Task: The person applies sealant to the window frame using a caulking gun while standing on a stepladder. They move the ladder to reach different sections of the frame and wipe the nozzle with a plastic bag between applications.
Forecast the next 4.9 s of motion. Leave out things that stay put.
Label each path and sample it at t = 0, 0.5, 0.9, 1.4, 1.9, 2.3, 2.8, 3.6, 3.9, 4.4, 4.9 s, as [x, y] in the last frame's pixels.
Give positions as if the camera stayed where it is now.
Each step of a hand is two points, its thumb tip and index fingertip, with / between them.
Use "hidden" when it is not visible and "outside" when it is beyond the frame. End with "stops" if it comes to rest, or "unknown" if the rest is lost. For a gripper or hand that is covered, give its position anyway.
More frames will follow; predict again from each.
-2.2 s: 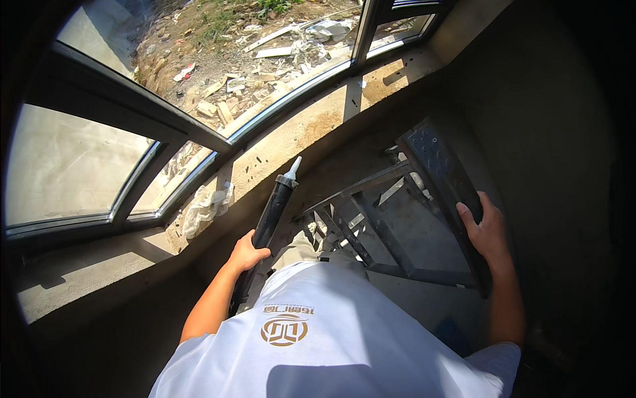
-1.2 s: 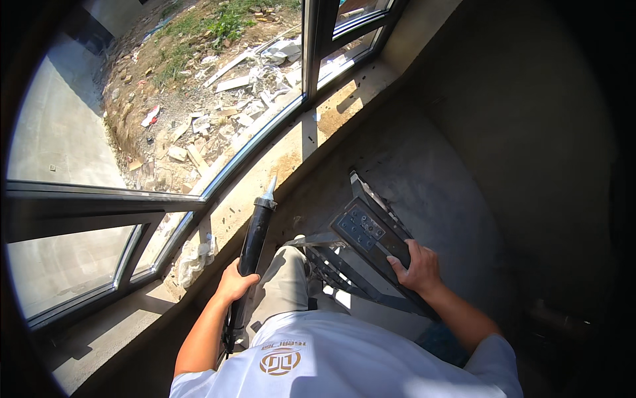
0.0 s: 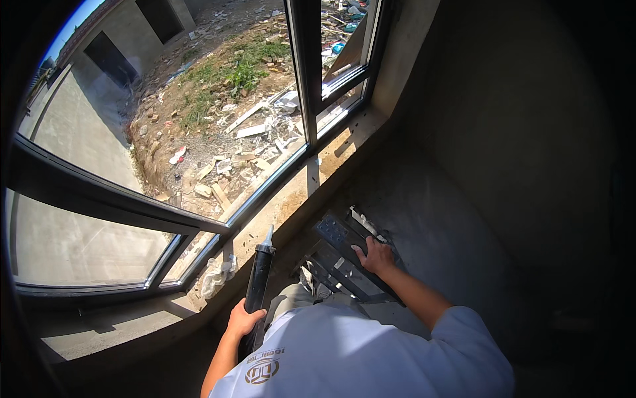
black caulking gun: [254, 298] [250, 308] [252, 299] [255, 273] [253, 275] [230, 258] [188, 263] [174, 156] [242, 144] [109, 76] hidden
left hand: [264, 313]/[256, 308] [262, 322]/[253, 316] [264, 314]/[255, 310] [267, 288]/[254, 285] [263, 281]/[251, 289] [239, 271]/[232, 271] [202, 272]/[194, 265] [70, 155]/[98, 106] [97, 164]/[159, 47] unknown
right hand: [356, 249]/[369, 242] [356, 248]/[369, 242] [341, 239]/[354, 228] [333, 243]/[347, 237] [335, 248]/[349, 244] [337, 244]/[348, 238] [370, 192]/[380, 182] [296, 166]/[294, 142] [347, 142]/[340, 100] [380, 121]/[355, 66] unknown

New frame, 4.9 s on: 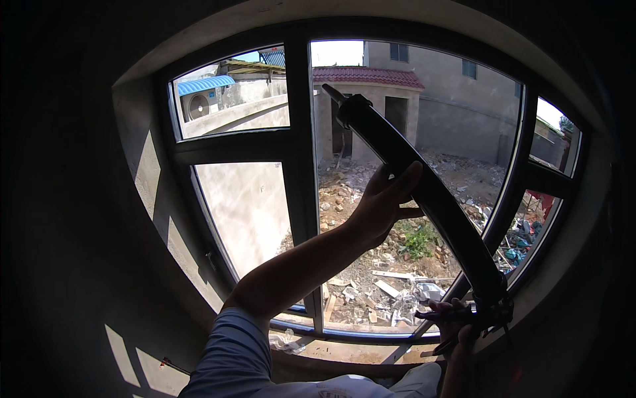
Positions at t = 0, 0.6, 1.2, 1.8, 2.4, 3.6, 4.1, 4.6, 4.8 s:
black caulking gun: [432, 197] [425, 83] [415, 64] [413, 54] [414, 66] [407, 152] [402, 182] [397, 201] [395, 213]
left hand: [415, 169]/[421, 172] [380, 48]/[388, 62] [368, 33]/[374, 44] [368, 28]/[375, 37] [371, 43]/[376, 57] [374, 124]/[378, 139] [374, 154]/[371, 156] [371, 171]/[371, 180] [368, 180]/[372, 190]
right hand: [464, 333]/[453, 298] [500, 161]/[461, 165] [488, 115]/[449, 137] [495, 95]/[458, 122] [498, 104]/[469, 141] [485, 211]/[465, 247] [469, 244]/[453, 275] [461, 265]/[432, 273] [456, 275]/[431, 283]

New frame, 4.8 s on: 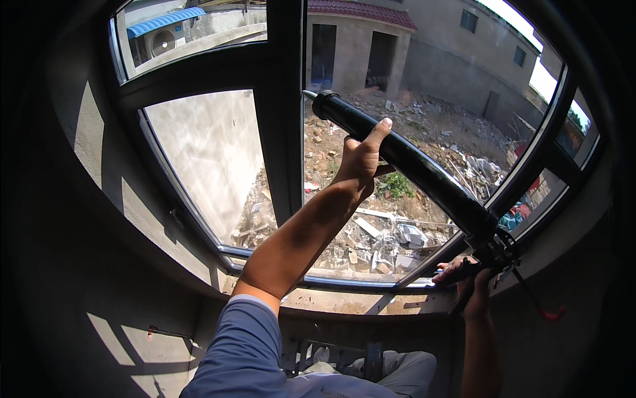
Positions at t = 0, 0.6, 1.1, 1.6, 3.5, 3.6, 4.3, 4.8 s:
black caulking gun: [422, 173] [388, 220] [369, 248] [357, 267] [344, 291] [343, 292] [340, 297] [338, 298]
left hand: [387, 120]/[387, 134] [367, 183]/[365, 191] [354, 220]/[348, 222] [346, 239]/[346, 243] [335, 271]/[335, 272] [335, 273]/[334, 274] [330, 277]/[332, 279] [330, 280]/[331, 282]
right hand: [490, 271]/[454, 270] [436, 297]/[421, 299] [411, 313]/[399, 311] [386, 327]/[388, 323] [365, 323]/[367, 318] [363, 324]/[366, 320] [357, 327]/[362, 325] [356, 326]/[361, 326]

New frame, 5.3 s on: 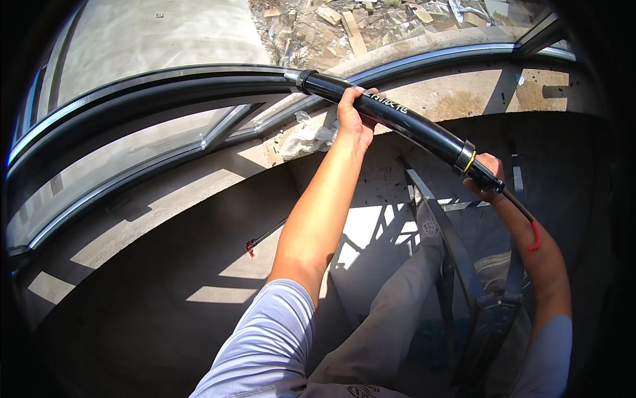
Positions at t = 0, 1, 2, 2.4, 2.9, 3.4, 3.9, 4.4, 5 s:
black caulking gun: [402, 120] [411, 109] [396, 97] [513, 259] hidden hidden hidden hidden hidden
left hand: [358, 88]/[369, 88] [367, 81]/[356, 95] [353, 68]/[360, 79] [378, 106]/[430, 110] unknown
right hand: [460, 181]/[473, 174] [502, 167]/[468, 184] [485, 149]/[450, 205] outside/[549, 368] unknown

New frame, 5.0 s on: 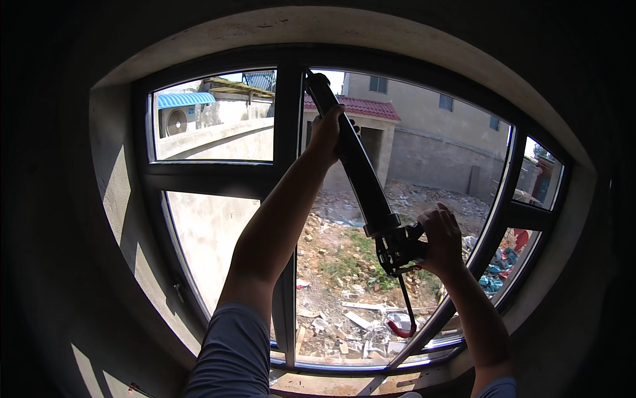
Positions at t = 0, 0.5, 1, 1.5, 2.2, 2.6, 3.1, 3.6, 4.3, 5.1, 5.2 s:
black caulking gun: [359, 171] [355, 174] [358, 178] [383, 185] [440, 195] [465, 197] [481, 198] [491, 200] [516, 208] [530, 210] [529, 210]
left hand: [341, 107]/[340, 114] [341, 110]/[338, 117] [350, 113]/[348, 123] [383, 120]/[377, 128] [438, 133]/[428, 137] [460, 140]/[451, 142] [476, 147]/[460, 145] [486, 150]/[470, 149] [518, 165]/[499, 161] [532, 173]/[513, 166] [531, 172]/[514, 165]
right hand: [409, 245]/[420, 220] [401, 246]/[411, 222] [393, 256]/[413, 241] [404, 269]/[428, 263] [462, 269]/[473, 272] [484, 267]/[492, 275] [491, 267]/[501, 265] [494, 269]/[508, 255] [521, 265]/[526, 264] [525, 268]/[534, 269] [523, 268]/[532, 269]

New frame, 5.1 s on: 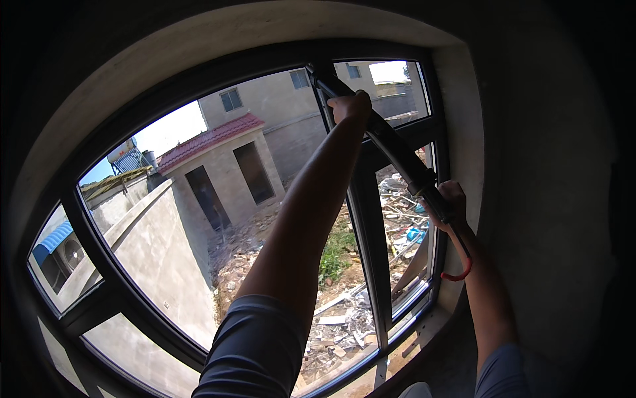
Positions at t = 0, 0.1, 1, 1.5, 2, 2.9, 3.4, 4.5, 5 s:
black caulking gun: [386, 138] [383, 139] [349, 135] [307, 137] [276, 134] [237, 130] [215, 104] [214, 79] [223, 103]
left hand: [361, 97]/[335, 105] [359, 97]/[335, 104] [345, 88]/[338, 95] [289, 223]/[295, 176] [283, 217]/[276, 202] [214, 213]/[236, 210] [167, 169]/[191, 185] [152, 128]/[167, 160] [166, 165]/[177, 194]
right hand: [424, 203]/[437, 197] [420, 206]/[433, 199] [341, 148]/[346, 158] [293, 142]/[295, 156] [259, 141]/[259, 150] [253, 86]/[252, 99] [260, 61]/[255, 71] [269, 54]/[261, 66] [278, 78]/[271, 88]

